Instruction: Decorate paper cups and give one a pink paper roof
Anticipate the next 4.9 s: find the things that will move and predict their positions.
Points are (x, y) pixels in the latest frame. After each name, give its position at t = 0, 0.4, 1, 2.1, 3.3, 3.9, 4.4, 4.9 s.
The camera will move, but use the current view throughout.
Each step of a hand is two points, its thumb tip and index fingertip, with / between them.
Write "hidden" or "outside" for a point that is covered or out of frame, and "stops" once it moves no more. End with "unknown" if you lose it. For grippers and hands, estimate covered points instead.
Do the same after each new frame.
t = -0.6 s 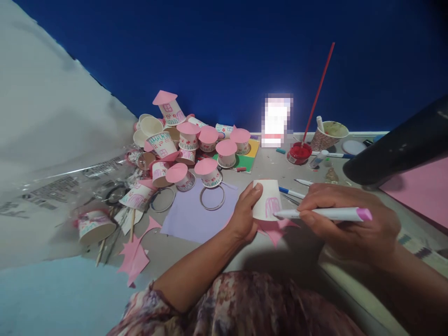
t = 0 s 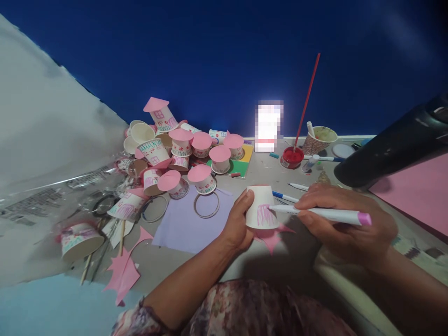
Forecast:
white marker with pink end: (320, 214) (322, 216) (319, 215) (323, 216) (314, 227) (313, 223) stops
left hand: (254, 188)/(264, 189) (254, 189)/(267, 190) (257, 191)/(267, 191) (253, 184)/(268, 191) (255, 188)/(260, 197) (257, 189)/(266, 196) stops
right hand: (297, 208)/(296, 217) (299, 211)/(300, 221) (296, 210)/(299, 222) (300, 211)/(303, 222) (291, 220)/(290, 230) (291, 217)/(290, 226) (289, 214)/(289, 223) (289, 218)/(290, 227)

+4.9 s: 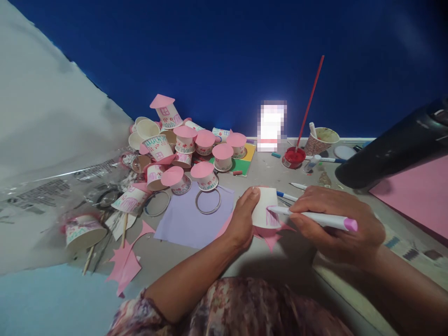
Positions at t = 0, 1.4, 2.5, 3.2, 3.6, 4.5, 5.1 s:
white paper cup with pink drawing: (265, 207) (265, 207) (258, 198) (261, 187) (261, 181) (270, 185) (258, 188)
white marker with pink end: (313, 217) (308, 226) (309, 178) (309, 165) (308, 166) (285, 174) (307, 162)
left hand: (260, 186)/(269, 193) (260, 186)/(266, 193) (246, 177)/(262, 185) (274, 207)/(254, 170) (269, 199)/(253, 166) (268, 203)/(263, 170) (258, 205)/(251, 171)
right hand: (290, 212)/(291, 220) (284, 221)/(288, 233) (306, 165)/(303, 177) (311, 155)/(305, 164) (311, 156)/(303, 164) (273, 209)/(273, 165) (303, 165)/(296, 154)

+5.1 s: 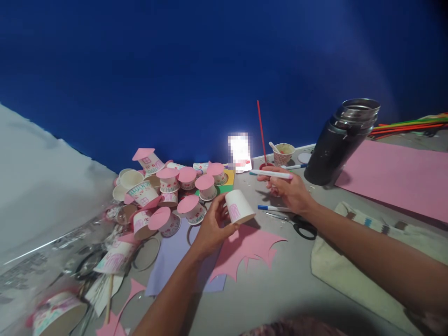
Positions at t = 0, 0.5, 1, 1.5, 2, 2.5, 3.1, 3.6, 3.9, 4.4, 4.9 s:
white marker with pink end: (272, 175) (274, 169) (279, 184) (273, 194) (278, 196) (278, 195) (269, 191) (271, 193) (269, 193) (271, 189) (257, 218)
small red marker cap: (223, 198) (223, 198) (223, 198) (223, 198) (223, 198) (223, 198) (223, 198) (223, 198) (224, 199) (225, 201) (229, 212)
left hand: (242, 223)/(232, 194) (238, 226)/(227, 199) (235, 225)/(224, 198) (237, 226)/(225, 197) (234, 230)/(226, 199) (236, 228)/(230, 202) (249, 226)/(248, 209) (217, 203)/(223, 201) (228, 195)/(228, 202) (224, 196)/(224, 194) (225, 206)/(223, 208)
right hand: (268, 178)/(263, 170) (271, 157)/(269, 167) (274, 179)/(272, 188) (267, 190)/(268, 191) (269, 196)/(270, 195) (269, 197)/(264, 194) (263, 205)/(258, 190) (265, 203)/(260, 189) (265, 201)/(260, 190) (275, 196)/(268, 183) (264, 225)/(252, 218)

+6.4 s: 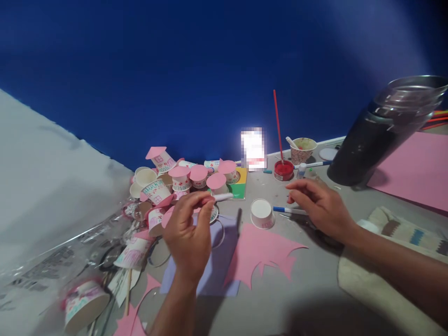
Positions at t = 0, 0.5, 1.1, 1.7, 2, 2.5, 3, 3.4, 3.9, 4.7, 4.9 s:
white paper cup with pink drawing: (262, 214) (262, 214) (262, 214) (262, 214) (262, 214) (262, 214) (262, 209) (257, 223) (263, 234) (268, 207) (262, 224)
white marker with pink end: (221, 197) (239, 193) stops
small red marker cap: (208, 200) (222, 204) (234, 208) stops
white marker with teal end: (296, 211) (296, 211) (292, 212) (290, 226) (286, 229) (340, 173) (305, 186) (297, 204) (292, 203) (289, 192) (280, 206)
small blue marker cap: (279, 209) (279, 209) (277, 209) (260, 239) (262, 250) (234, 236) hidden hidden hidden hidden hidden
left hand: (211, 198)/(211, 193) (251, 226)/(244, 203) (252, 231)/(258, 230) (265, 228)/(269, 229) (275, 247)/(279, 256) (241, 235)/(239, 254) (267, 214)/(256, 199) (246, 211)/(254, 208) (252, 219)/(262, 215) (253, 223)/(244, 195) (260, 247)/(257, 203)
right hand: (291, 193)/(287, 192) (295, 185)/(296, 195) (299, 211)/(300, 211) (296, 239)/(283, 230) (278, 246)/(275, 242) (317, 162)/(330, 181) (297, 176)/(298, 186) (284, 211)/(277, 198) (278, 226)/(272, 203) (274, 227)/(273, 190) (274, 256)/(266, 204)

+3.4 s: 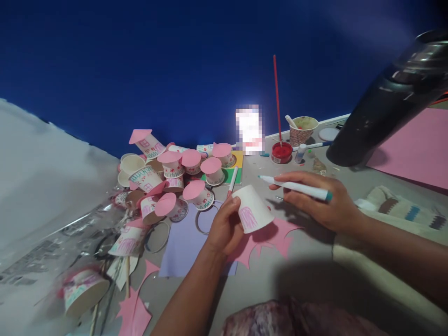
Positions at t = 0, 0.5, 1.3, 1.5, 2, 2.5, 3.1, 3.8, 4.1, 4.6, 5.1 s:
white paper cup with pink drawing: (253, 208) (259, 219) (265, 191) (259, 209) (262, 202) (261, 202) (261, 202) (261, 202) (261, 202) (261, 202) (257, 192)
white marker with pink end: (233, 180) (233, 180) (233, 180) (233, 180) (233, 180) (236, 175) (296, 191) (304, 206) (299, 217) (308, 171) (306, 168)
small red marker cap: (229, 195) (229, 195) (229, 195) (229, 195) (229, 195) hidden hidden (278, 236) (270, 245) hidden hidden
white marker with teal end: (295, 187) (290, 187) (287, 175) (278, 189) (280, 175) (279, 179) (282, 185) stops
left hand: (241, 197)/(249, 193) (248, 205)/(258, 200) (249, 208)/(239, 181) (257, 232)/(253, 188) (257, 224)/(264, 207) (242, 189)/(236, 192) (294, 216)/(290, 221) (285, 241)/(280, 263) (268, 243)/(266, 275) (248, 225)/(236, 200) (259, 208)/(252, 177)
right hand: (282, 195)/(274, 182) (276, 211)/(269, 187) (271, 211)/(270, 173) (271, 240)/(262, 188) (280, 189)/(277, 191) (280, 193)/(280, 191) (289, 195)/(280, 198) (285, 213)/(289, 216) (287, 208)/(298, 213) (293, 164)/(302, 173) (293, 161)/(298, 170)

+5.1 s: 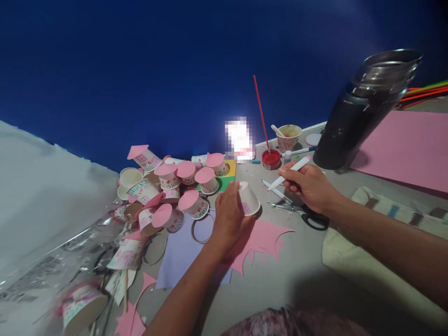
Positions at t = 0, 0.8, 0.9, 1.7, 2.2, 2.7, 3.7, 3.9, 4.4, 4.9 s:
white paper cup with pink drawing: (248, 199) (246, 224) (247, 225) (249, 227) stops
white marker with pink end: (289, 174) (280, 211) (279, 213) (278, 212) (279, 218) (281, 221) (283, 214) (282, 215) (285, 213) (285, 212)
left hand: (251, 214)/(242, 184) (260, 243)/(242, 205) (262, 244)/(243, 207) (264, 248)/(245, 208) (264, 248)/(245, 208) (264, 248)/(244, 208) (266, 250)/(245, 208) (267, 252)/(246, 209) (264, 252)/(244, 207) (263, 252)/(243, 206)
right hand: (275, 169)/(283, 176) (269, 211)/(264, 214) (268, 212)/(264, 215) (268, 211)/(263, 216) (270, 216)/(265, 222) (271, 219)/(268, 225) (271, 213)/(268, 217) (270, 213)/(266, 218) (273, 212)/(267, 215) (275, 210)/(268, 214)

